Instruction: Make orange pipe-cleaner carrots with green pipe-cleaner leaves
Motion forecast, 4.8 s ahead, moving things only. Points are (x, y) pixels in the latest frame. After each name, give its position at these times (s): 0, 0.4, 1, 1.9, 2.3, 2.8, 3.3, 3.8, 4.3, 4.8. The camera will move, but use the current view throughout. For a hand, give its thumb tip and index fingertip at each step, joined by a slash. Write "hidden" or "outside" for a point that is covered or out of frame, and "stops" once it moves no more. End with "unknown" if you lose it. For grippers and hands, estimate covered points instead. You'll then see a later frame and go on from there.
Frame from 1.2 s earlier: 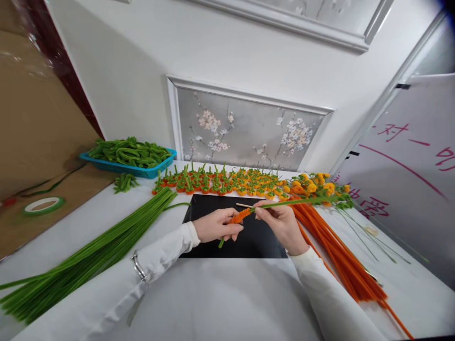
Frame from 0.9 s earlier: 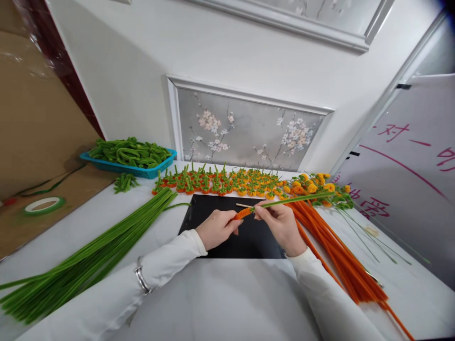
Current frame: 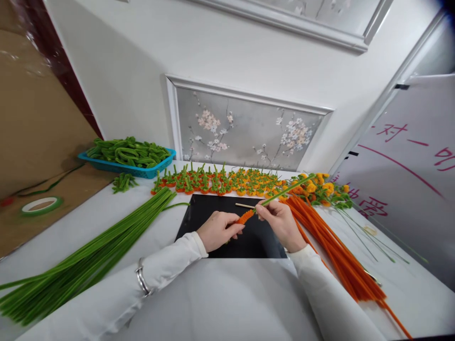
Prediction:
orange coiled pipe-cleaner piece with green stem: (246, 217) (244, 217) (237, 205) (236, 196) (239, 199) (237, 200) (240, 200) (242, 200) (240, 202) (249, 224)
left hand: (245, 225)/(243, 235) (248, 221)/(246, 230) (237, 208)/(241, 211) (234, 203)/(237, 200) (240, 209)/(242, 205) (235, 199)/(236, 193) (236, 202)/(239, 197) (239, 204)/(240, 202) (238, 204)/(243, 200) (245, 217)/(245, 215)
right hand: (257, 206)/(258, 212) (259, 205)/(258, 207) (264, 211)/(259, 205) (249, 221)/(245, 226) (247, 220)/(241, 221) (245, 224)/(240, 221) (244, 225)/(239, 227) (244, 221)/(240, 217) (246, 224)/(239, 224) (260, 210)/(256, 211)

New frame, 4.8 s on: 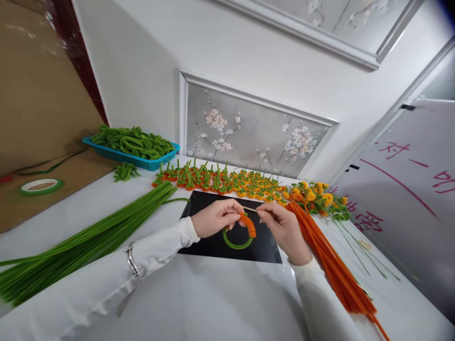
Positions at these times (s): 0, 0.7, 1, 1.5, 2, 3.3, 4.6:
orange coiled pipe-cleaner piece with green stem: (249, 225) (246, 226) (242, 222) (241, 221) stops
left hand: (245, 217)/(245, 215) (246, 218)/(247, 217) (243, 214)/(245, 212) (242, 215)/(242, 212) (245, 236)/(250, 207) (240, 211)/(241, 210) (243, 220)/(248, 212)
right hand: (261, 212)/(256, 213) (259, 214)/(255, 219) (269, 210)/(266, 215) (260, 213)/(263, 194) (251, 217)/(246, 221) (239, 220)/(239, 213) (247, 217)/(244, 218)

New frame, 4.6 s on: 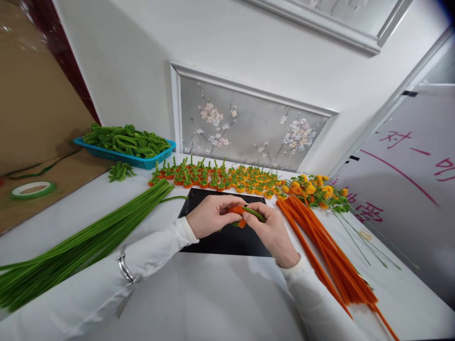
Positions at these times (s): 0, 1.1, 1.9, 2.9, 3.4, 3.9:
orange coiled pipe-cleaner piece with green stem: (239, 214) (237, 220) (239, 209) (246, 207) (248, 215) (245, 221)
left hand: (241, 216)/(246, 208) (237, 219)/(240, 219) (241, 218)/(244, 202) (236, 210)/(239, 207) (239, 211)/(232, 217) (237, 210)/(239, 214)
right hand: (245, 214)/(243, 215) (244, 220)/(239, 218) (249, 211)/(246, 209) (248, 211)/(246, 200) (249, 207)/(244, 210) (243, 211)/(239, 213)

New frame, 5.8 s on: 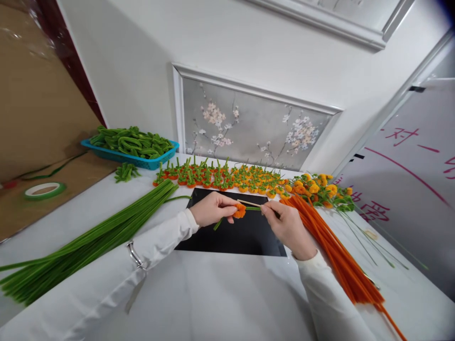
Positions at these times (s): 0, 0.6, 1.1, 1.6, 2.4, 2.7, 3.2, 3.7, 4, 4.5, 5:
left hand: (238, 211)/(243, 210) (241, 216)/(245, 204) (240, 220)/(240, 213) (243, 223)/(251, 214) (246, 220)/(253, 211) (248, 221)/(254, 205) (251, 228)/(258, 206) (246, 218)/(254, 206) (250, 220)/(254, 203) (245, 219)/(247, 211) (246, 215)/(248, 204)
right hand: (264, 208)/(263, 218) (250, 215)/(245, 206) (245, 220)/(240, 220) (252, 218)/(249, 224) (261, 213)/(258, 218) (253, 217)/(249, 207) (255, 215)/(247, 216) (259, 212)/(251, 213) (259, 212)/(251, 209) (259, 213)/(253, 215) (255, 217)/(245, 217)

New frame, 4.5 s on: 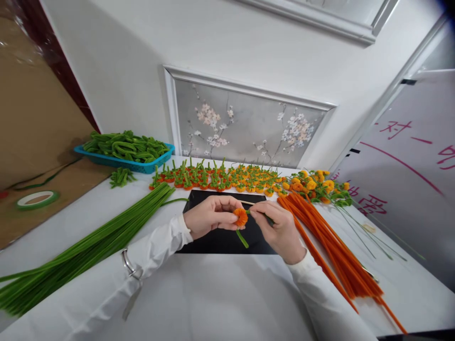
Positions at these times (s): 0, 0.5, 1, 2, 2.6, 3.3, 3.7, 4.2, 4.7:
orange coiled pipe-cleaner piece with green stem: (240, 218) (242, 214) (240, 205) (239, 214) (235, 209) (235, 205) (235, 208) (238, 207) (241, 206)
left hand: (241, 220)/(243, 212) (242, 215)/(244, 205) (240, 208)/(243, 202) (246, 216)/(251, 212) (242, 214)/(245, 209) (239, 204)/(242, 203) (239, 205)/(242, 205) (239, 204)/(241, 202) (239, 209)/(244, 197)
right hand: (255, 213)/(249, 215) (251, 217)/(241, 217) (247, 223)/(239, 220) (246, 212)/(242, 215) (242, 214)/(237, 216) (243, 206)/(235, 208) (243, 209)/(235, 214) (245, 205)/(241, 207) (247, 204)/(248, 205)

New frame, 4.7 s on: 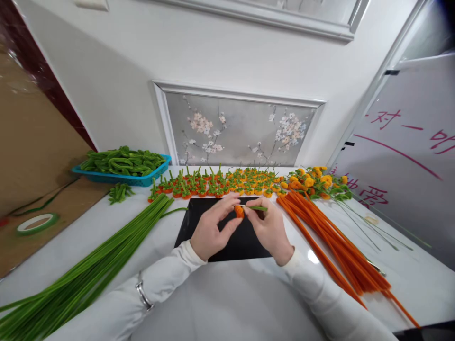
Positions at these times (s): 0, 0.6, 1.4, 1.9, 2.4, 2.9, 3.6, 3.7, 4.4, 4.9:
left hand: (237, 215)/(242, 202) (242, 216)/(244, 206) (241, 214)/(241, 209) (239, 217)/(239, 211) (239, 213)/(238, 203) (237, 211)/(237, 208) (242, 218)/(242, 203) (241, 217)/(242, 204) (241, 216)/(241, 213) (241, 216)/(244, 213)
right hand: (245, 209)/(247, 210) (247, 211)/(245, 212) (249, 209)/(253, 198) (243, 216)/(241, 209) (244, 211)/(239, 204) (244, 211)/(240, 204) (248, 207)/(242, 203) (249, 208)/(242, 202) (244, 214)/(240, 208) (246, 212)/(242, 211)

